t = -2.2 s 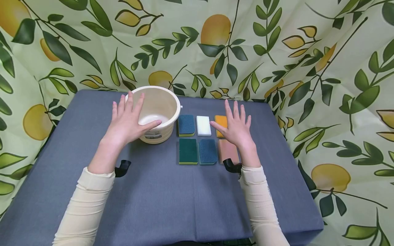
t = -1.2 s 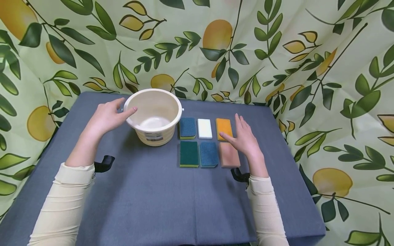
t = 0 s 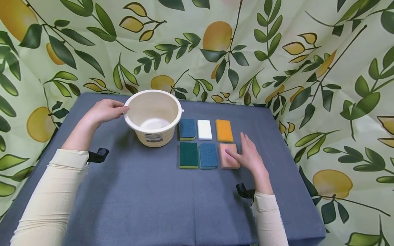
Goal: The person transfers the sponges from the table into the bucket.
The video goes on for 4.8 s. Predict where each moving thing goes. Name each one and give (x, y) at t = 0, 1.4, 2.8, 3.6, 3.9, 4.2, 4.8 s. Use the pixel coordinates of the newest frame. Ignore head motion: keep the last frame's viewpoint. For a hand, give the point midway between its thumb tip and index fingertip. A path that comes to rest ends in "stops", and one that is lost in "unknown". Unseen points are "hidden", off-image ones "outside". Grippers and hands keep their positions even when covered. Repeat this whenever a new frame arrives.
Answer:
pink sponge: (228, 156) (228, 155) (227, 155) (228, 155) (229, 153) (230, 150) (229, 143)
right hand: (237, 142) (233, 156) (232, 158) (233, 157) (233, 156) (234, 153) (234, 144)

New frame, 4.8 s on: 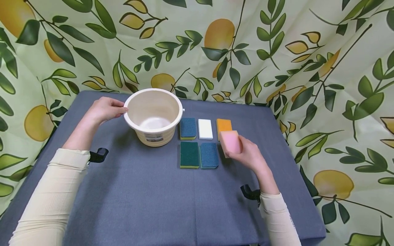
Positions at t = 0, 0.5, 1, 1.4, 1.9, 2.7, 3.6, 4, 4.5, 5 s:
pink sponge: (230, 143) (224, 132) (213, 120) (199, 113) (177, 105) (157, 105) (153, 112) (151, 114) (154, 124) (154, 124)
right hand: (236, 144) (229, 133) (218, 122) (203, 114) (181, 108) (162, 110) (157, 116) (156, 117) (156, 116) (163, 107)

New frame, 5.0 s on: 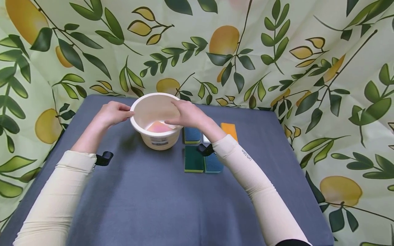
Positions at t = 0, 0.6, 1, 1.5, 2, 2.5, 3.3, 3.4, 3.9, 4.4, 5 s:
blue scouring sponge: (213, 163) (213, 163) (213, 163) (213, 163) (213, 163) (215, 159) (215, 158) (215, 158) (217, 154) (218, 144) (219, 137)
right hand: (168, 111) (205, 114) (218, 132) (220, 147) (217, 154) (214, 158) (214, 158) (215, 157) (217, 152) (218, 142) (220, 135)

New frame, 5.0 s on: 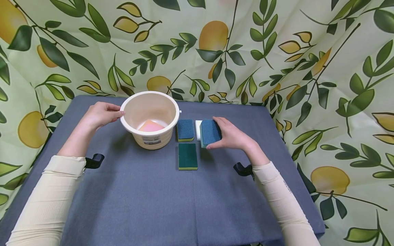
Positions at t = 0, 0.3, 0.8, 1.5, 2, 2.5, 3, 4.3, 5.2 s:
blue scouring sponge: (210, 133) (209, 129) (205, 124) (190, 116) (181, 112) (169, 111) (159, 111) (149, 117) (156, 122)
right hand: (212, 132) (211, 128) (206, 121) (190, 114) (180, 110) (169, 108) (160, 108) (149, 116) (162, 104)

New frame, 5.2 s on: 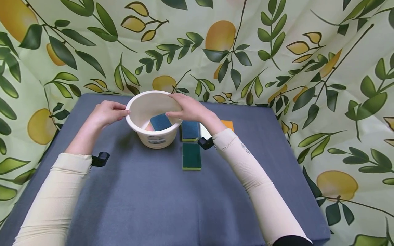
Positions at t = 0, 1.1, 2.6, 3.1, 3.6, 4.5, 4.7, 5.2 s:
green and yellow sponge: (191, 156) (191, 156) (191, 156) (192, 156) (193, 156) (200, 150) (202, 146) (205, 135)
right hand: (168, 104) (199, 140) (197, 156) (196, 156) (197, 156) (205, 149) (207, 146) (211, 135)

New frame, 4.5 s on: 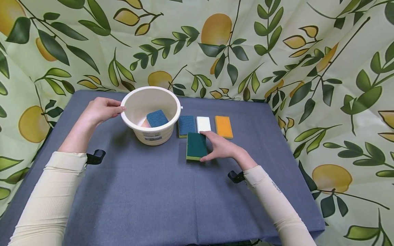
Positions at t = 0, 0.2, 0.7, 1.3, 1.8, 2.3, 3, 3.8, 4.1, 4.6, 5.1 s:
green and yellow sponge: (196, 147) (198, 143) (202, 131) (198, 121) (189, 114) (182, 111) (170, 107) (160, 107) (157, 107) (154, 109) (152, 110)
right hand: (201, 146) (204, 142) (207, 132) (204, 121) (196, 114) (188, 110) (176, 105) (166, 105) (163, 105) (158, 105) (156, 107)

